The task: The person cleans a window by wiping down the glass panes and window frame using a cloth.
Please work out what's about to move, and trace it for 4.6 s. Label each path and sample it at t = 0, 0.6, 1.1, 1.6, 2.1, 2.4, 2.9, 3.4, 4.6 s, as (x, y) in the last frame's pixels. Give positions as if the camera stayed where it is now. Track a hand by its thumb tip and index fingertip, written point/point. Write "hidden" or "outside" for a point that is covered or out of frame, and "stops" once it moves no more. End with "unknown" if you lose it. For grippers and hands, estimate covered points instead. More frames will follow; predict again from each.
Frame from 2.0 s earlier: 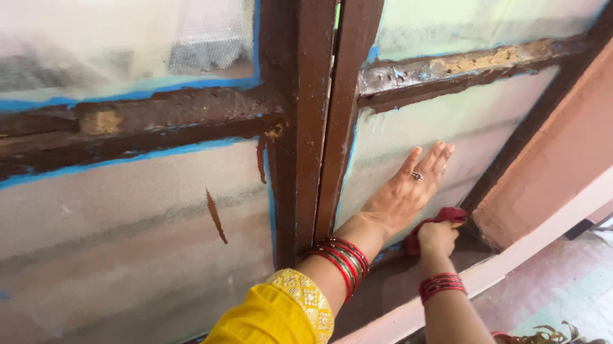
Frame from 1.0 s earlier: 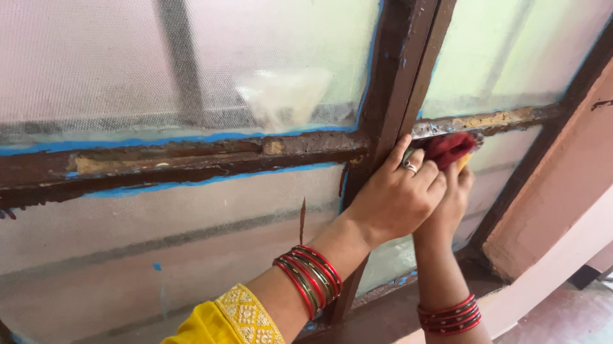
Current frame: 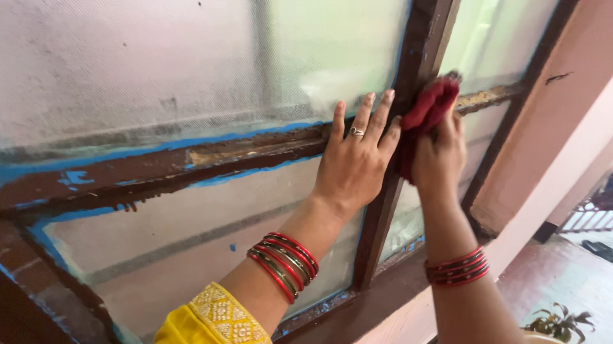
red and yellow cleaning cloth bundle: (429, 110) (424, 114) (463, 118) (471, 78) (467, 91) (479, 107) (482, 111) (485, 113) (471, 117)
left hand: (381, 148)/(395, 121) (380, 162)/(388, 130) (444, 134)/(454, 98) (481, 123)/(500, 92) (472, 121)/(491, 92) (468, 121)/(491, 89) (469, 117)/(490, 87) (470, 114)/(490, 87) (461, 116)/(480, 83)
right hand: (429, 135)/(433, 102) (415, 149)/(425, 105) (451, 151)/(464, 111) (431, 133)/(444, 104) (441, 148)/(457, 116) (460, 124)/(465, 106) (480, 122)/(481, 107) (490, 122)/(489, 107) (483, 124)/(479, 106)

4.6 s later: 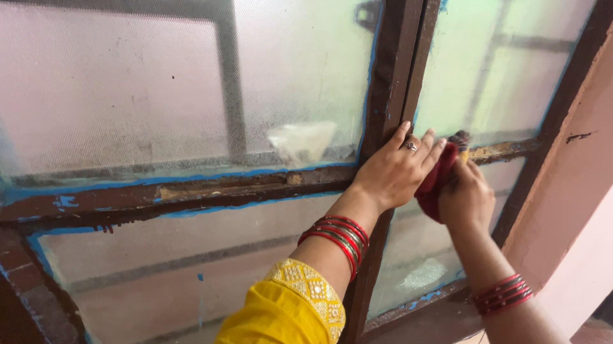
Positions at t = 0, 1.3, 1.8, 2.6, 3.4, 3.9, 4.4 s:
red and yellow cleaning cloth bundle: (444, 166) (480, 159) (449, 164) (453, 139) (489, 156) (479, 153) (476, 153)
left hand: (422, 166)/(440, 137) (424, 168)/(431, 143) (425, 167)/(432, 142) (436, 179)/(446, 159) (434, 179)/(452, 149) (442, 178)/(455, 148) (443, 178)/(456, 146)
right hand: (455, 173)/(452, 156) (487, 160)/(493, 147) (455, 170)/(457, 159) (434, 171)/(447, 145) (492, 160)/(498, 148) (483, 161)/(489, 153) (478, 163)/(484, 156)

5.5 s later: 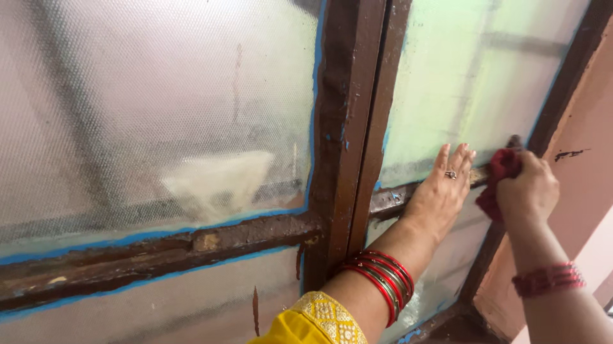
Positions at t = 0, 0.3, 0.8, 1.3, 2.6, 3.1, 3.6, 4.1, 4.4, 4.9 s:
red and yellow cleaning cloth bundle: (502, 170) (493, 177) (506, 175) (509, 175) (519, 165) (515, 168) (514, 171) (504, 173) (493, 179) (491, 179)
right hand: (507, 169)/(513, 157) (504, 180)/(508, 166) (515, 177)/(521, 160) (516, 174)/(521, 157) (518, 159)/(528, 153) (518, 171)/(534, 159) (518, 179)/(544, 158) (508, 176)/(526, 166) (497, 192)/(512, 168) (492, 191)/(510, 165)

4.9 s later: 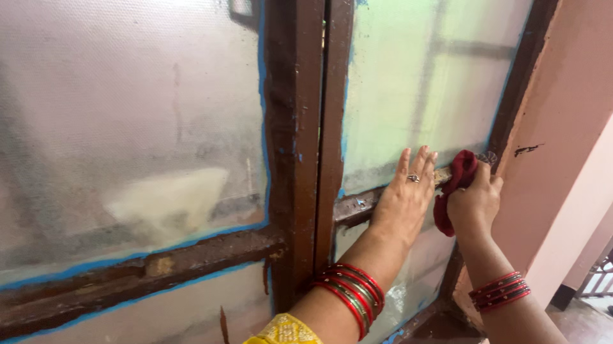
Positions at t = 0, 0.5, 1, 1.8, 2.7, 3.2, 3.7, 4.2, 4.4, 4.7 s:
red and yellow cleaning cloth bundle: (460, 177) (453, 173) (438, 175) (417, 176) (387, 177) (402, 175) (343, 305) (352, 288) (379, 218) (373, 237)
left hand: (416, 206)/(434, 169) (413, 206)/(431, 168) (368, 224)/(382, 193) (375, 221)/(373, 213) (387, 211)/(381, 203) (393, 210)/(394, 197) (400, 217)/(407, 194) (392, 231)/(383, 227) (387, 235)/(382, 229) (388, 242)/(388, 228)
right hand: (462, 189)/(476, 163) (458, 185)/(469, 165) (430, 188)/(447, 163) (407, 194)/(423, 184) (364, 209)/(374, 187) (366, 203)/(375, 189) (349, 226)/(371, 199) (349, 243)/(363, 208) (359, 238)/(368, 218) (358, 266)/(373, 220)

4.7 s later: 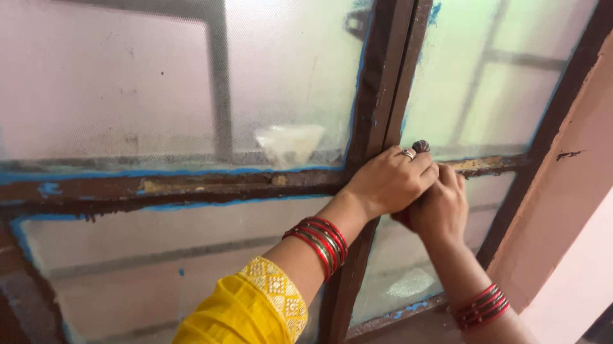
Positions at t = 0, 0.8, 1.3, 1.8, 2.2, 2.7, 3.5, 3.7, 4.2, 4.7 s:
red and yellow cleaning cloth bundle: (414, 182) (417, 204) (432, 182) (426, 193) (447, 177) (446, 174) (447, 178) (459, 175) stops
left hand: (424, 177)/(425, 171) (438, 171)/(445, 159) (429, 164)/(426, 155) (439, 146)/(446, 121) (436, 146)/(444, 119) (436, 148)/(442, 124) (437, 148)/(444, 122) (435, 149)/(444, 122) (435, 171)/(463, 146) (431, 174)/(459, 147)
right hand: (401, 200)/(416, 170) (411, 202)/(419, 189) (435, 180)/(438, 168) (441, 183)/(440, 160) (453, 173)/(457, 156) (450, 172)/(455, 159) (457, 177)/(457, 160) (464, 168)/(467, 156) (467, 174)/(469, 153) (467, 177)/(468, 156)

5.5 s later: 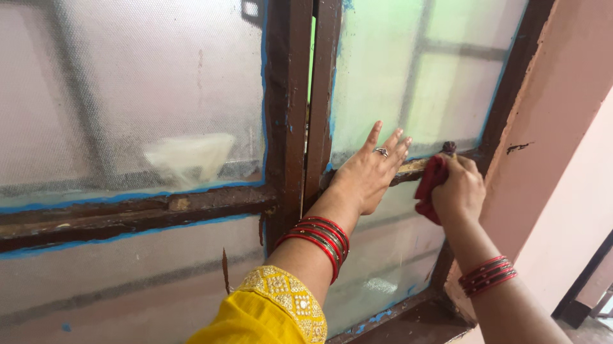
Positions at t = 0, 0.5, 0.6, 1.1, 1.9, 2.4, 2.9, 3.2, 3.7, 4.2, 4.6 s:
red and yellow cleaning cloth bundle: (434, 178) (416, 140) (395, 146) (402, 127) (410, 99) (426, 48) (405, 20) outside outside outside outside
left hand: (377, 180)/(406, 149) (398, 130)/(417, 111) (394, 108)/(397, 102) (379, 111)/(410, 94) (392, 84)/(403, 72) (398, 78)/(409, 54) (401, 73)/(419, 45) (398, 61)/(421, 31) outside outside (375, 0)/outside
right hand: (443, 177)/(439, 157) (417, 148)/(442, 123) (401, 149)/(416, 122) (398, 136)/(406, 111) (409, 124)/(409, 92) (416, 79)/(414, 60) (387, 69)/(396, 48) (373, 94)/(366, 82) outside outside outside

